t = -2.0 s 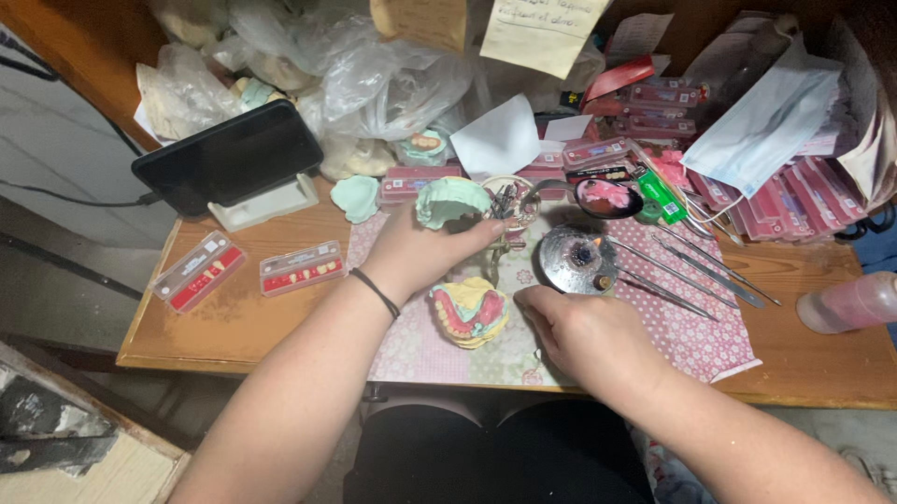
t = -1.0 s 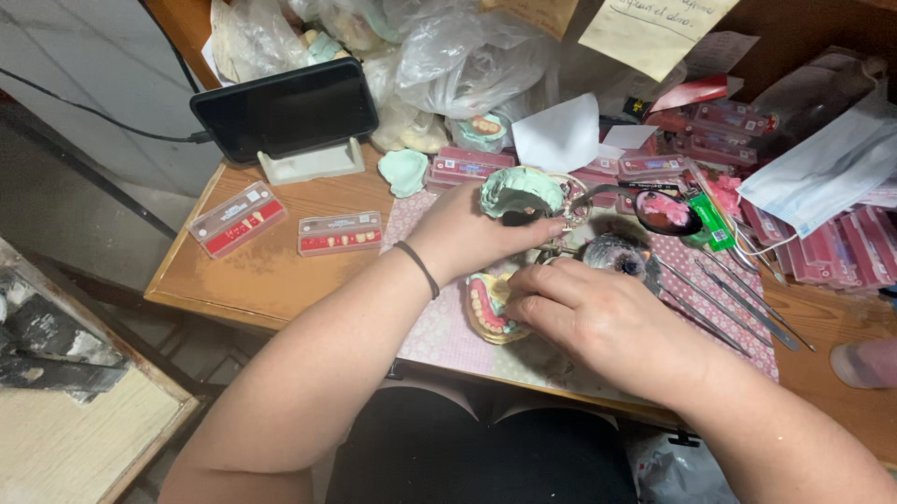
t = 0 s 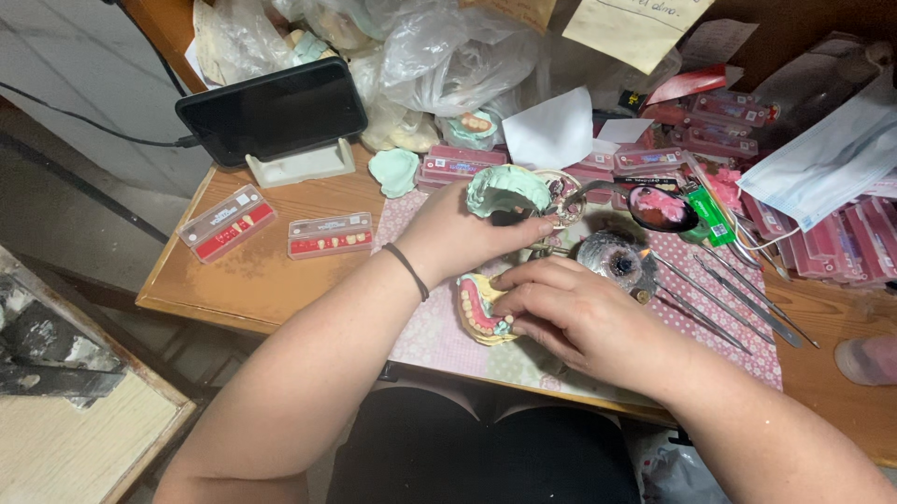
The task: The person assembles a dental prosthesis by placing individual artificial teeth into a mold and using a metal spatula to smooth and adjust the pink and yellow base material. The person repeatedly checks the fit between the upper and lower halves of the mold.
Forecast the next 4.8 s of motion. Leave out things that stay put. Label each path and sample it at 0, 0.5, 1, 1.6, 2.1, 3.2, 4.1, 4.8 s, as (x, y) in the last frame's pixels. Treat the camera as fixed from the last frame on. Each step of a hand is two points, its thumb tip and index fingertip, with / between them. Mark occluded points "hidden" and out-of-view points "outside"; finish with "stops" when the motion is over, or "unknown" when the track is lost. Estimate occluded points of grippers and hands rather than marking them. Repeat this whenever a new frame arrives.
hinged dental mold with yellow and green casts: (496, 266) (497, 265) (497, 267) (497, 266) (498, 267) (488, 258) (537, 275) (542, 267)
left hand: (550, 226)/(537, 211) (552, 225)/(537, 216) (552, 226)/(537, 216) (550, 227)/(534, 216) (553, 226)/(535, 218) (531, 195)/(501, 204) (516, 227)/(562, 204) (526, 393)/(538, 195)
right hand: (510, 325)/(500, 313) (509, 325)/(501, 315) (509, 327)/(502, 315) (513, 326)/(502, 313) (511, 327)/(505, 316) (504, 379)/(523, 275) (517, 359)/(532, 276) (527, 331)/(541, 265)

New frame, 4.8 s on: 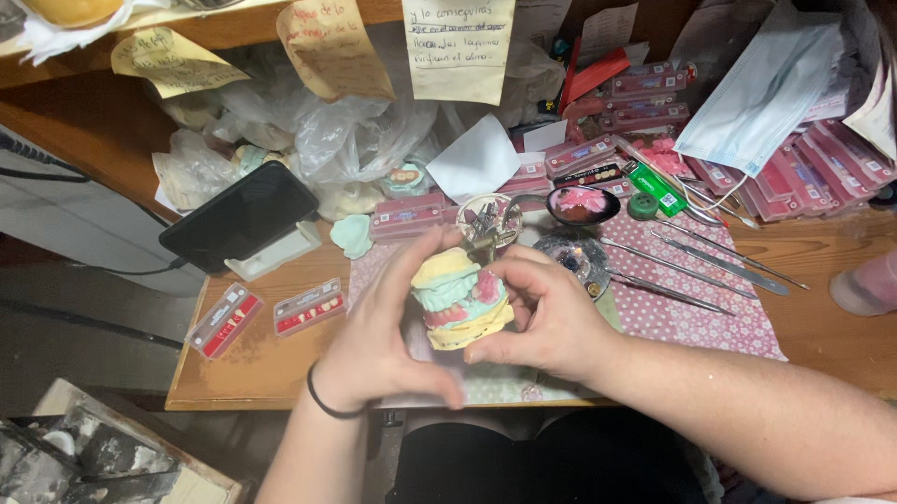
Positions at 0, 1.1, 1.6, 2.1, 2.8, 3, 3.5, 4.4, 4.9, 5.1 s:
hinged dental mold with yellow and green casts: (461, 295) (443, 323) (438, 305) (428, 309) (424, 311) (423, 312) (405, 305) (452, 304) (451, 306) (450, 313)
left hand: (467, 415)/(438, 234) (410, 333)/(457, 281) (422, 258)/(470, 260) (417, 257)/(459, 255) (420, 255)/(463, 248) (419, 255)/(462, 248) (360, 236)/(437, 246) (430, 306)/(469, 258) (461, 360)/(429, 267) (465, 367)/(429, 277)
right hand: (463, 356)/(471, 290) (466, 385)/(455, 320) (459, 367)/(461, 309) (462, 349)/(444, 332) (454, 346)/(444, 338) (454, 346)/(444, 338) (471, 379)/(461, 290) (467, 359)/(468, 290) (464, 362)/(459, 296) (476, 369)/(460, 289)

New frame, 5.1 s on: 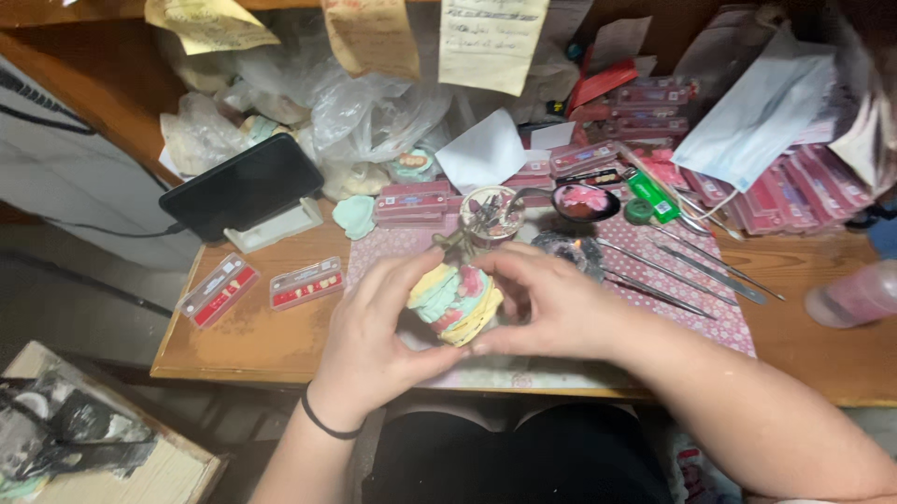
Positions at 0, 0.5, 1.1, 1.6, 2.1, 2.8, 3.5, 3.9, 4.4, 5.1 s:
hinged dental mold with yellow and green casts: (455, 295) (436, 274) (463, 280) (467, 283) (468, 287) (471, 294) (473, 297) (472, 297) (468, 289) (468, 289)
metal wax spatula: (660, 297) (656, 293) (685, 263) (665, 266) (681, 241) (639, 287) (582, 299) (584, 302) (657, 266) (653, 269)
left hand: (467, 348)/(439, 257) (467, 331)/(403, 250) (500, 332)/(430, 265) (503, 339)/(438, 270) (503, 344)/(436, 274) (508, 351)/(446, 285) (508, 355)/(449, 278) (507, 354)/(450, 279) (500, 345)/(447, 277) (495, 343)/(447, 279)
right hand: (477, 351)/(466, 274) (675, 307)/(677, 306) (662, 255)/(642, 240) (661, 262)/(634, 251) (675, 235)/(664, 229) (649, 282)/(626, 278) (601, 302)/(586, 294) (602, 305)/(587, 297) (659, 253)/(642, 256) (654, 259)/(637, 260)

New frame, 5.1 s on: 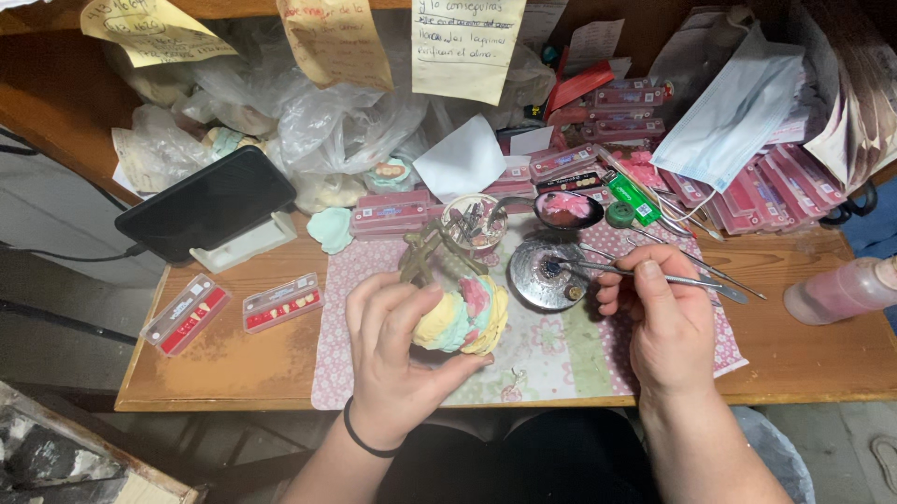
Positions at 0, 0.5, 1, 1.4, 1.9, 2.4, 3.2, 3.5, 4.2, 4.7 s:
metal wax spatula: (642, 273) (619, 313) (568, 329) (573, 324) (570, 320) (568, 337) (570, 347) (577, 343) stops
right hand: (643, 263)/(626, 264) (634, 307)/(609, 310) (591, 333)/(569, 328) (597, 327)/(574, 320) (598, 324)/(567, 315) (588, 342)/(559, 334) (593, 361)/(562, 346) (597, 351)/(567, 339) stops

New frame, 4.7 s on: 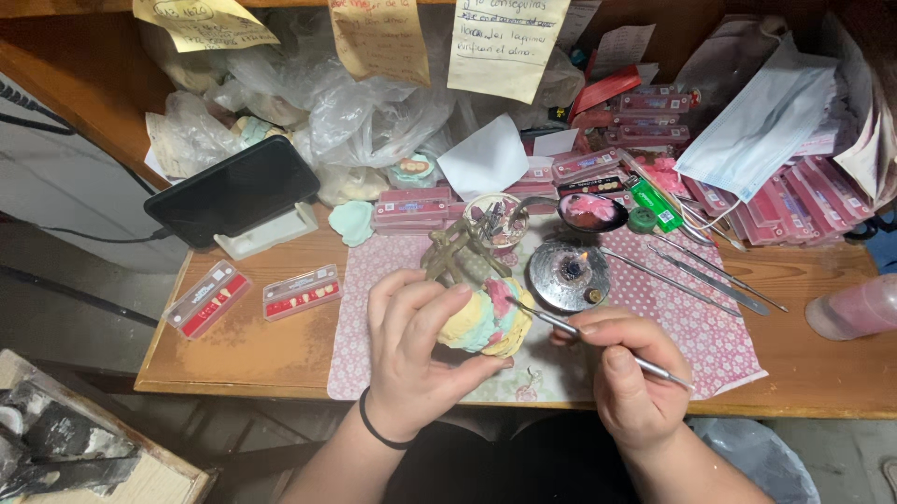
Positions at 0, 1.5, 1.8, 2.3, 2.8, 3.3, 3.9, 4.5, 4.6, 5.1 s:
hinged dental mold with yellow and green casts: (481, 302) (481, 302) (481, 302) (481, 302) (494, 323) (506, 325) (467, 303) (464, 298) stops
metal wax spatula: (600, 344) (690, 293) (702, 268) (654, 321) (562, 329) (579, 327) (521, 322) (594, 328) (631, 320) (654, 301)
left hand: (513, 365)/(463, 295) (511, 364)/(462, 295) (511, 366)/(460, 295) (507, 366)/(457, 294) (504, 376)/(470, 325) (488, 384)/(485, 310) (430, 242)/(454, 231) (462, 207)/(490, 211) (458, 197)/(488, 208) (490, 285)/(480, 212)
right hand: (612, 352)/(587, 337) (692, 278)/(666, 272) (683, 253)/(664, 246) (637, 320)/(613, 303) (502, 392)/(542, 348) (519, 393)/(569, 345) (480, 385)/(511, 342) (561, 330)/(555, 312) (611, 316)/(604, 285) (648, 291)/(623, 276)

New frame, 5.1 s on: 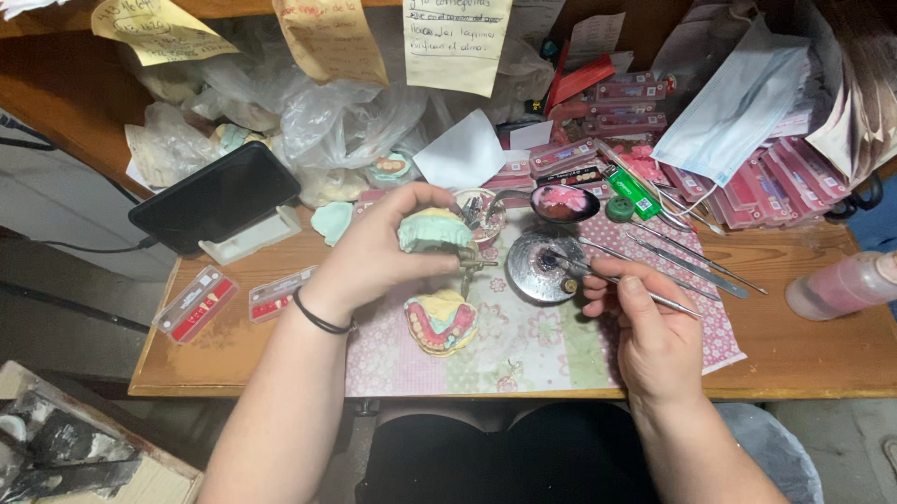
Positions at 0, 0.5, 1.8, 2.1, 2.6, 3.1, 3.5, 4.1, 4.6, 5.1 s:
metal wax spatula: (628, 287) (631, 283) (625, 283) (626, 287) (536, 354) (535, 353) (532, 354) (539, 344) (539, 346) (547, 350)
left hand: (463, 277)/(453, 206) (480, 274)/(448, 215) (474, 254)/(444, 217) (476, 260)/(441, 217) (480, 259)/(447, 218) (480, 259)/(447, 211) (481, 258)/(445, 210) (481, 264)/(449, 220) (479, 262)/(445, 223) (478, 259)/(443, 209)
right hand: (622, 277)/(598, 263) (626, 278)/(601, 268) (628, 275)/(606, 267) (628, 279)/(608, 270) (536, 371)/(510, 341) (535, 370)/(512, 340) (530, 372)/(507, 344) (537, 359)/(515, 334) (538, 361)/(515, 336) (551, 357)/(524, 341)

